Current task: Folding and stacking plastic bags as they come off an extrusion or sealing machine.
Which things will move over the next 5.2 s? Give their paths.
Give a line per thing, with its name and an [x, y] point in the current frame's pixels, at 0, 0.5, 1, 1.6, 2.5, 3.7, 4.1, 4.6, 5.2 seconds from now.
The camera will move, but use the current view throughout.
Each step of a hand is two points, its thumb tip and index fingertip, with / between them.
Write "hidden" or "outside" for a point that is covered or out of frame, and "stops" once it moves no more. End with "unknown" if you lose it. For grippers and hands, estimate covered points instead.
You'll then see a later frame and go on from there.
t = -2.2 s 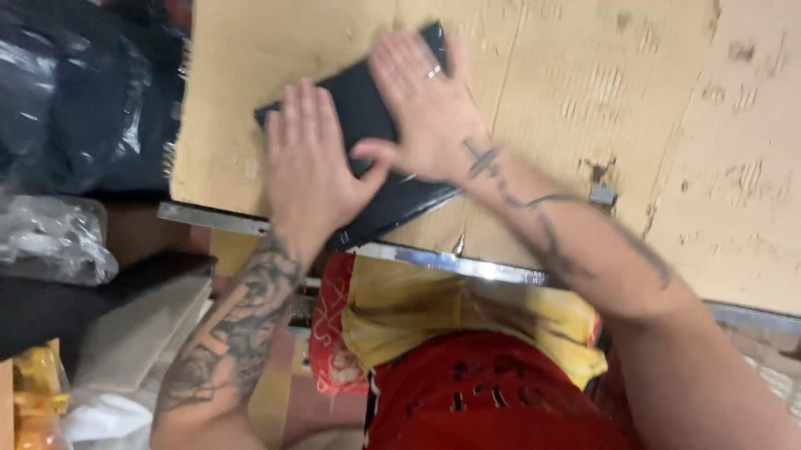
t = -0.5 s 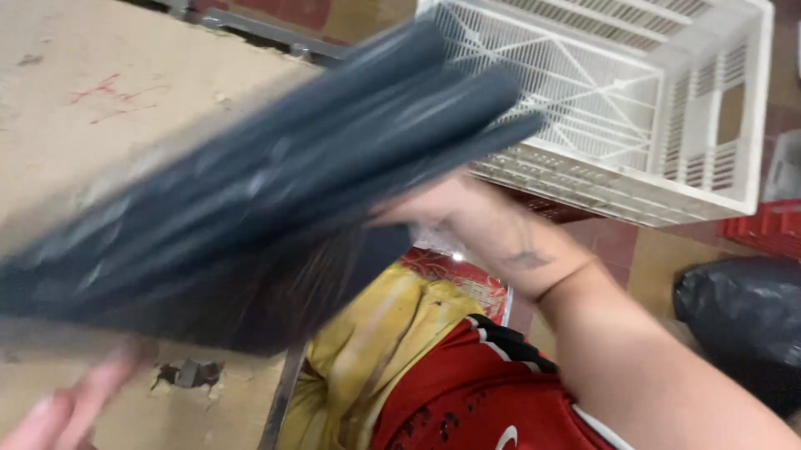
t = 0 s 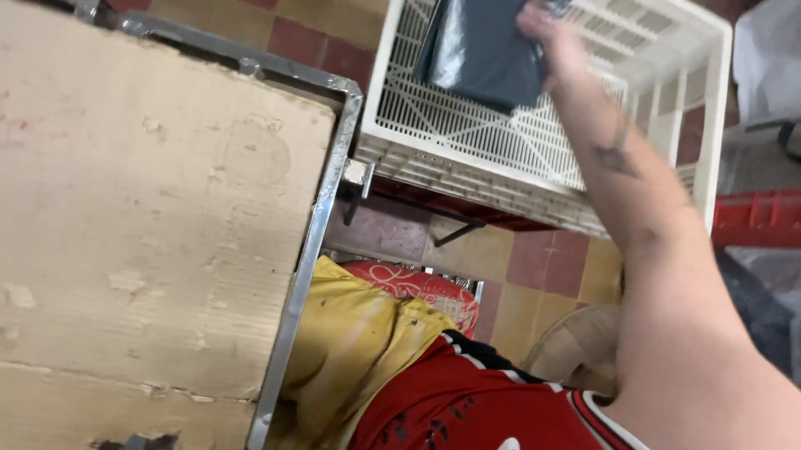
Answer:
folded black plastic bag bundle: [482, 48] [462, 72] [444, 89] stops
right hand: [518, 18]/[518, 7] [481, 73]/[492, 58] [85, 349]/[16, 309] [4, 381]/outside [1, 389]/outside [1, 389]/outside [3, 388]/outside outside outside

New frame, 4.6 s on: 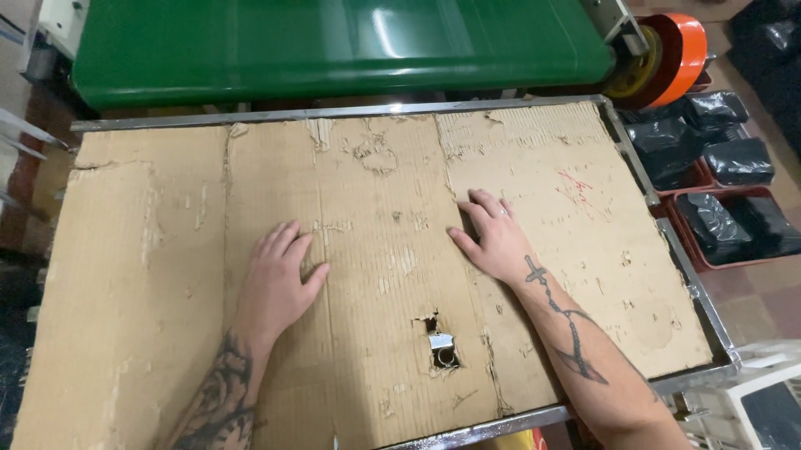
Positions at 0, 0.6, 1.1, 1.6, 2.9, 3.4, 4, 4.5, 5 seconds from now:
black plastic bag stack: hidden hidden hidden [246, 40] [312, 362] [325, 258] [319, 313] [324, 305] [331, 303]
left hand: [328, 266]/[311, 239] [328, 243]/[313, 224] [279, 91]/[277, 94] [257, 83]/[274, 93] [74, 424]/[108, 422] [199, 198]/[189, 194] [187, 324]/[212, 326] [257, 297]/[205, 269] [220, 408]/[211, 419]
right hand: [449, 232]/[460, 206] [447, 230]/[460, 205] [430, 194]/[449, 185] [468, 79]/[456, 86] [450, 271]/[451, 290] [374, 174]/[391, 163] [450, 278]/[423, 275] [362, 285]/[382, 230] [239, 266]/[282, 224]

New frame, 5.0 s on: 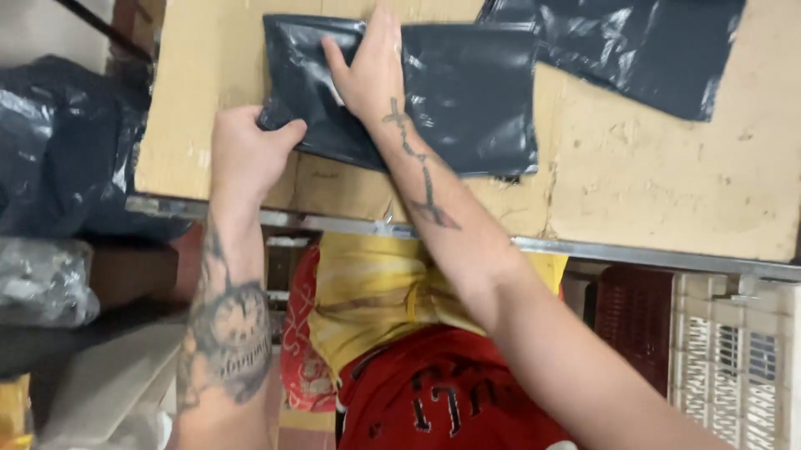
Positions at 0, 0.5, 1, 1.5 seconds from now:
black plastic bag stack: [407, 98] [425, 105] [424, 130] [422, 132]
left hand: [307, 124]/[297, 135] [476, 211]/[451, 182] [429, 179]/[373, 140] [354, 157]/[335, 186]
right hand: [330, 31]/outside [551, 22]/[531, 10] [388, 100]/[377, 44] [390, 97]/[379, 40]

